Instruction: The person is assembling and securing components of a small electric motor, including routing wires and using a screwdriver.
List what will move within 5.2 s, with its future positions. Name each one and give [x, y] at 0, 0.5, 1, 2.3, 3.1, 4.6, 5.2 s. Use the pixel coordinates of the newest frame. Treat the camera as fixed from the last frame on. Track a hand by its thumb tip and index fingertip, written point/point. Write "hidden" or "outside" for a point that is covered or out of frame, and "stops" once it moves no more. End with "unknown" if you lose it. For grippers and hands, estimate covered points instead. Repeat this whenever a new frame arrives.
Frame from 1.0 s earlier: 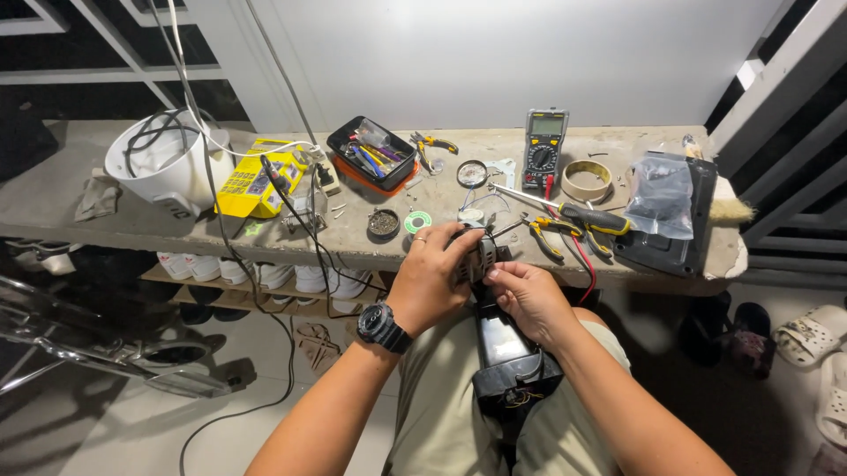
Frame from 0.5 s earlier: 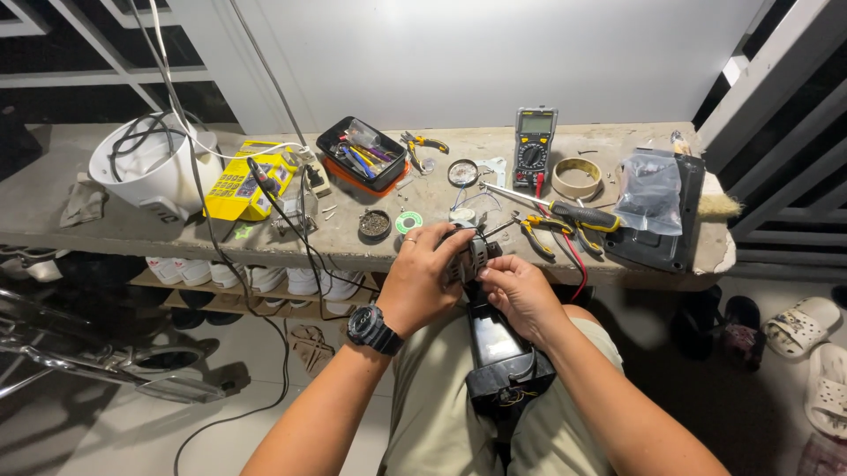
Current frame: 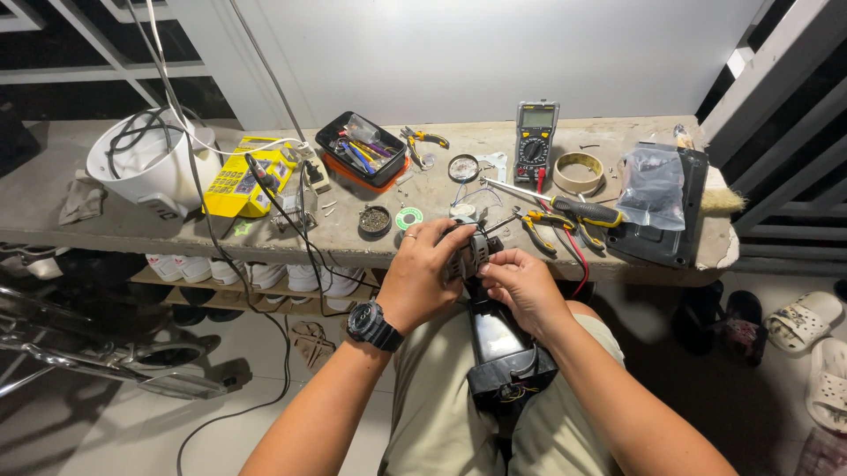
left hand: [453, 280]/[473, 227] [451, 278]/[473, 226] [451, 279]/[473, 226] [452, 278]/[474, 226] [453, 280]/[473, 225] [470, 258]/[486, 215] [495, 268]/[492, 266]
right hand: [478, 269]/[490, 261] [478, 272]/[489, 260] [477, 271]/[486, 260] [478, 269]/[487, 259] [479, 269]/[486, 257] [503, 270]/[499, 258] [504, 264]/[505, 248]

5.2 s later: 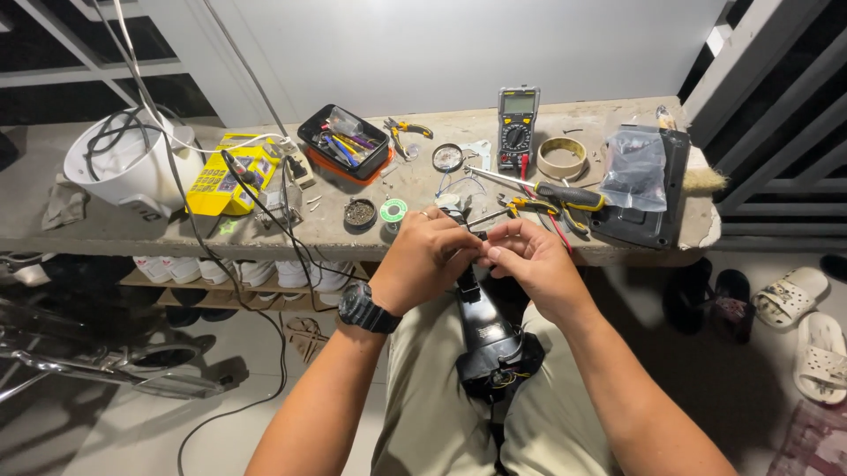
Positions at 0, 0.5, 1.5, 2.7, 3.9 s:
small silver electric motor: [451, 222] [451, 222] [433, 241] [441, 238] [457, 235]
left hand: [478, 254]/[474, 253] [465, 258]/[467, 250] [460, 271]/[475, 238] [431, 274]/[457, 262] [450, 286]/[478, 218]
right hand: [487, 250]/[488, 234] [489, 274]/[487, 256] [515, 270]/[509, 276] [537, 318]/[531, 313] [523, 239]/[519, 237]

